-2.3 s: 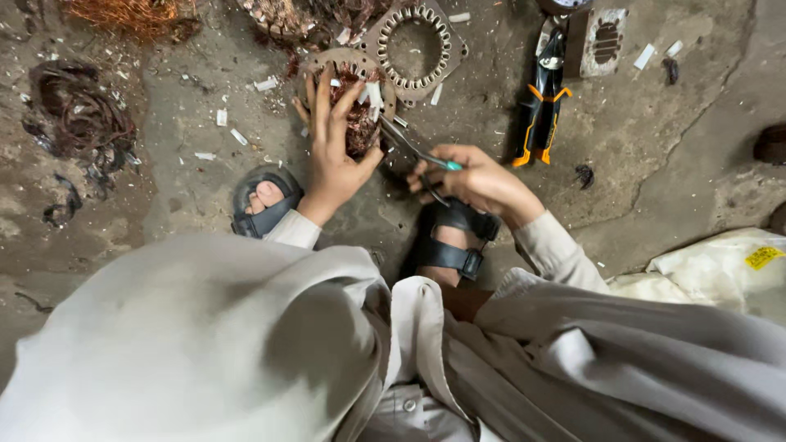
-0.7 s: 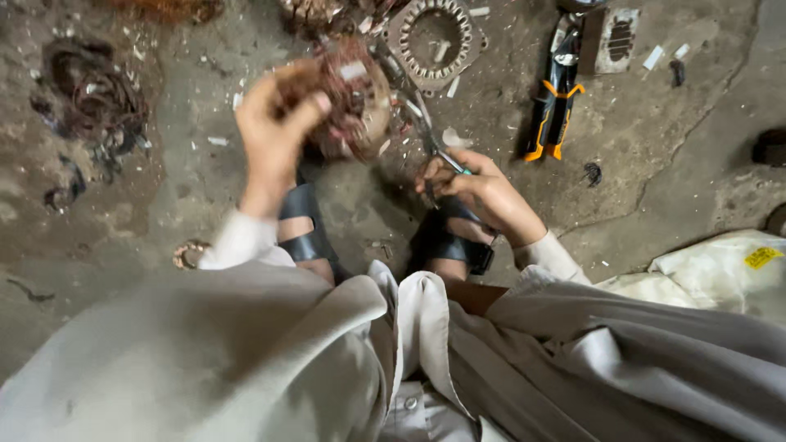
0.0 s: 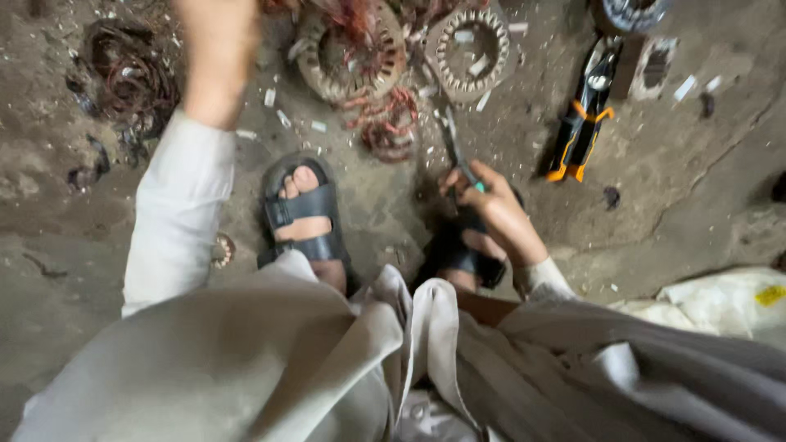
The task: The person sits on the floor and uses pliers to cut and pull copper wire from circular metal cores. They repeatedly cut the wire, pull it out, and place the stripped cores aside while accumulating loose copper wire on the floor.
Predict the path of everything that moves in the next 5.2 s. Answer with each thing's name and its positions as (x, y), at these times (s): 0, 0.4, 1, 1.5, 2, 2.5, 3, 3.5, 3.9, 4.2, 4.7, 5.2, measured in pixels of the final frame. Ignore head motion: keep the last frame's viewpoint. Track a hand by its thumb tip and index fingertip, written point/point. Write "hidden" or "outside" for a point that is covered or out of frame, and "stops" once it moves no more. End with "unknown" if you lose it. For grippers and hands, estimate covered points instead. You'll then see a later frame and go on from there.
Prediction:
round slotted stator core: (350, 52) (350, 52) (344, 30) (351, 28) (426, 134) (417, 101) (407, 101) (404, 100) (414, 102) (392, 113) (381, 109) (415, 118)
green-handled needle-nose pliers: (456, 150) (412, 136) (395, 126) (394, 113) (479, 183) (469, 137) (454, 137) (502, 125) (465, 163) (455, 185) (411, 204) (422, 187)
right hand: (469, 203)/(456, 186) (432, 176)/(410, 164) (422, 154)/(398, 145) (403, 141)/(388, 129) (500, 212)/(485, 189) (478, 166)/(473, 146) (487, 131)/(485, 120) (500, 165)/(492, 147) (467, 204)/(455, 185) (450, 220)/(445, 204) (430, 234)/(408, 220) (433, 214)/(427, 193)

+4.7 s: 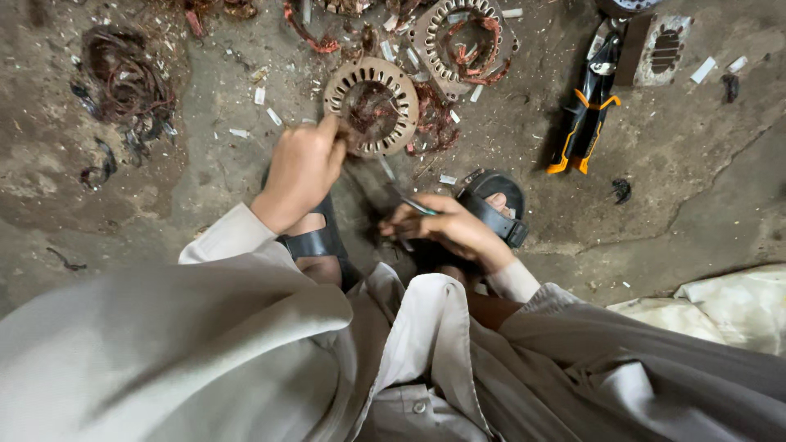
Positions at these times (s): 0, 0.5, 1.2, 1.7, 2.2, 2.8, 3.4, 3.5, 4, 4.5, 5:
round slotted stator core: (371, 107) (402, 113) (375, 105) (354, 119) (354, 119) (345, 122) (326, 121) (325, 124) (341, 110) (338, 108) (326, 107)
green-handled needle-nose pliers: (403, 200) (414, 184) (431, 163) (453, 178) (458, 180) (459, 180) (460, 174) (459, 168) (385, 59) (379, 49) (354, 147)
left hand: (342, 140)/(339, 119) (417, 119)/(426, 77) (352, 141)/(359, 124) (380, 125)/(396, 81) unknown
right hand: (422, 231)/(400, 217) (426, 211)/(420, 190) (463, 200)/(452, 165) (467, 216)/(465, 188) (470, 216)/(468, 185) (467, 214)/(467, 186) (464, 208)/(469, 182) (457, 196)/(464, 176) (359, 110)/(392, 82) (377, 112)/(389, 74) (392, 191)/(358, 171)

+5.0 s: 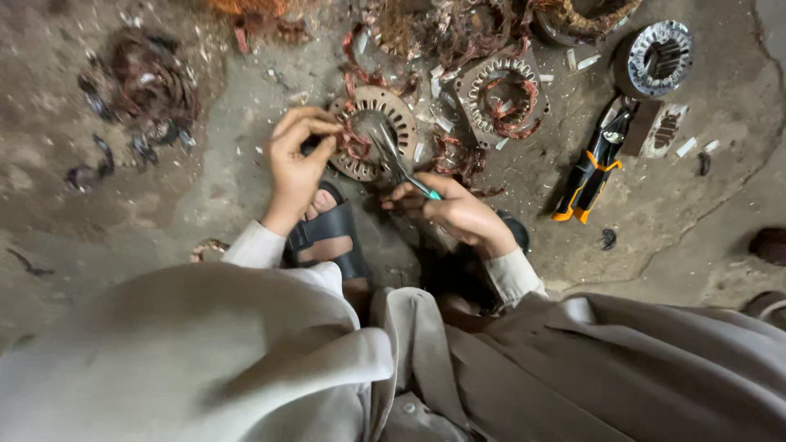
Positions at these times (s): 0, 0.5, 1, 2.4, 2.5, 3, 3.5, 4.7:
round slotted stator core: (372, 133) (376, 149) (365, 151) (380, 144) (388, 137) (421, 108) (406, 122) (410, 118)
green-handled needle-nose pliers: (400, 172) (412, 183) (386, 97) (463, 211) stops
black and orange tin snips: (598, 160) (598, 160) (598, 160) (598, 160) (593, 168) (590, 221) (521, 195) (499, 132)
left hand: (335, 144)/(338, 133) (353, 178)/(362, 168) (329, 140)/(340, 127) (357, 137)/(347, 134) (354, 122)/(349, 134) (424, 145)/(436, 114) (419, 127)/(419, 118) (418, 121)/(426, 102)
right hand: (427, 217)/(398, 194) (425, 225)/(403, 213) (383, 146)/(408, 119) (523, 217)/(534, 220) (558, 205)/(585, 212) (578, 268)/(590, 239) (570, 237)/(571, 175) (540, 154)/(538, 110)

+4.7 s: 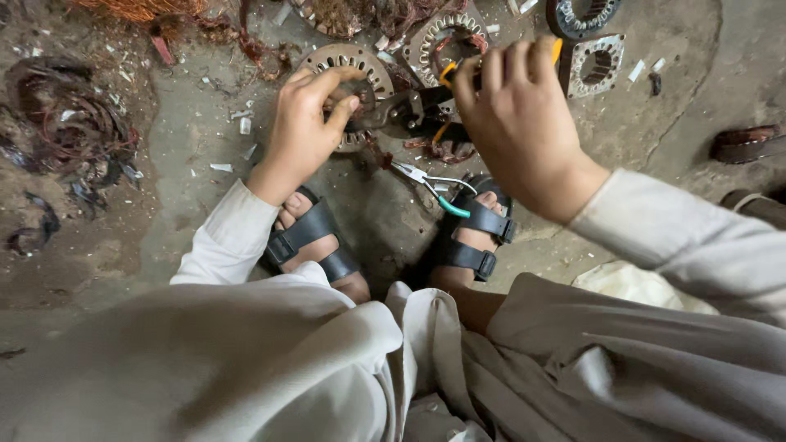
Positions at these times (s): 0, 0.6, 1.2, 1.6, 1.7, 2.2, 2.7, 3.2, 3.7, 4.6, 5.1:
round slotted stator core: (344, 96) (350, 91) (359, 92) (330, 98) (330, 98) (371, 117) (386, 129) (386, 172) outside stops
green-handled needle-nose pliers: (425, 180) (425, 180) (425, 180) (425, 180) (425, 180) (425, 180) (425, 180) (425, 180) hidden hidden (413, 166)
black and orange tin snips: (448, 101) (451, 120) (554, 132) stops
left hand: (354, 99)/(358, 76) (347, 81)/(354, 71) (357, 157)/(370, 119) (310, 74)/(298, 68) (308, 80)/(300, 85) (312, 97)/(310, 100) (256, 134)/(180, 23) (388, 143)/(378, 143) unknown
right hand: (498, 116)/(487, 64) (495, 126)/(491, 87) (523, 197)/(566, 144) (425, 221)/(440, 188) (418, 198)/(423, 175) (378, 118)/(363, 106) (412, 124)/(389, 106) (440, 182)/(445, 144) (466, 187)/(465, 176) (467, 193)/(477, 178) (427, 190)/(446, 172)

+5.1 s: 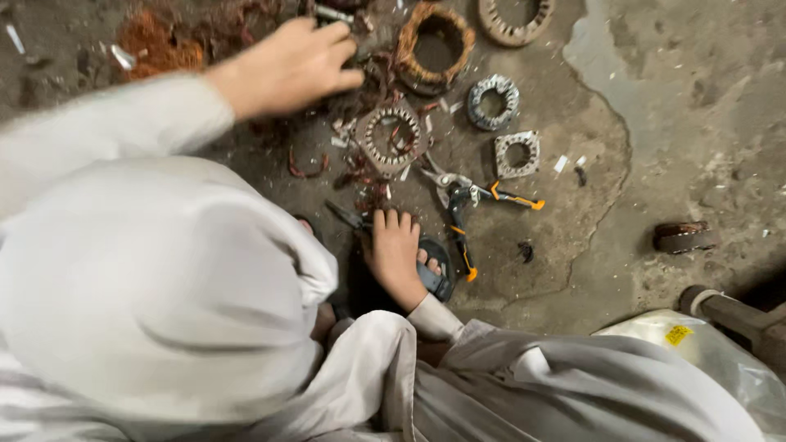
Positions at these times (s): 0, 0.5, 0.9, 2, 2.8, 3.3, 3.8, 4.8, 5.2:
green-handled needle-nose pliers: (352, 219) (352, 220) (362, 208) (337, 208) (357, 215) (359, 204) (346, 204) (354, 228) (348, 200)
dark wire-wound core with shaft: (349, 42) (280, 135) (288, 141) (284, 171) (309, 169) (289, 146) (250, 154) (301, 171) (311, 165)
left hand: (332, 79)/(340, 77) (271, 152)/(252, 107) (298, 146)/(270, 124) (273, 152)/(242, 153) (300, 162)/(277, 165) (287, 146)/(264, 146) (272, 138)/(246, 134) (305, 148)/(294, 147) (299, 142)/(303, 140)
right hand: (362, 238)/(377, 222) (350, 227)/(355, 229) (357, 226)/(362, 228) (344, 206)/(352, 206) (364, 216)/(369, 207) (362, 215)/(375, 215) (358, 204)/(354, 187) (357, 219)/(363, 208) (355, 203)/(366, 202)

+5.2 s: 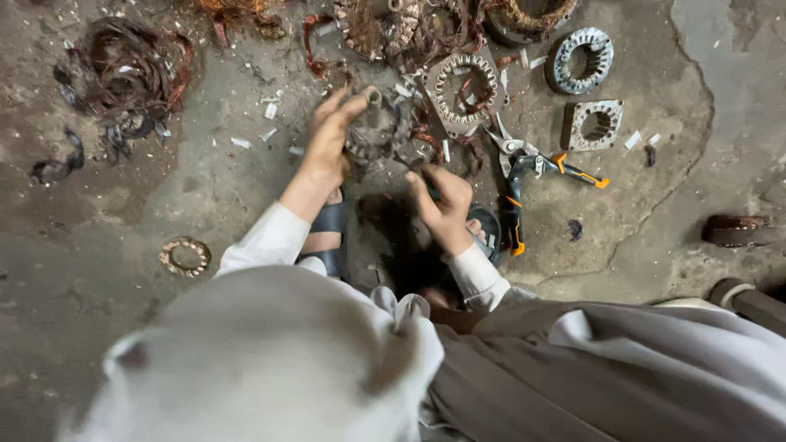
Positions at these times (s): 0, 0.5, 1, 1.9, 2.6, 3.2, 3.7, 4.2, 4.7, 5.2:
green-handled needle-nose pliers: (418, 174) (432, 175) (417, 187) (430, 160) (410, 173) (432, 162) (435, 163) (421, 172) (404, 158) (418, 144)
dark wire-wound core with shaft: (372, 129) (342, 94) (341, 124) (326, 111) (346, 121) (369, 138) (397, 108) (393, 125) (370, 97) (357, 116)
left hand: (365, 102)/(366, 100) (357, 96)/(350, 71) (365, 105)/(359, 92) (322, 92)/(309, 78) (381, 97)/(355, 100) (400, 104)/(401, 109) (370, 77)/(386, 76) (363, 86)/(391, 82) (335, 56)/(377, 42) (341, 61)/(368, 63)
right hand: (412, 177)/(423, 177) (420, 176)/(429, 175) (406, 188)/(411, 181) (431, 172)/(436, 166) (411, 182)/(412, 169) (424, 183)/(423, 172) (424, 174)/(430, 184) (413, 178)/(421, 176) (404, 173)/(423, 183) (431, 159)/(440, 160)

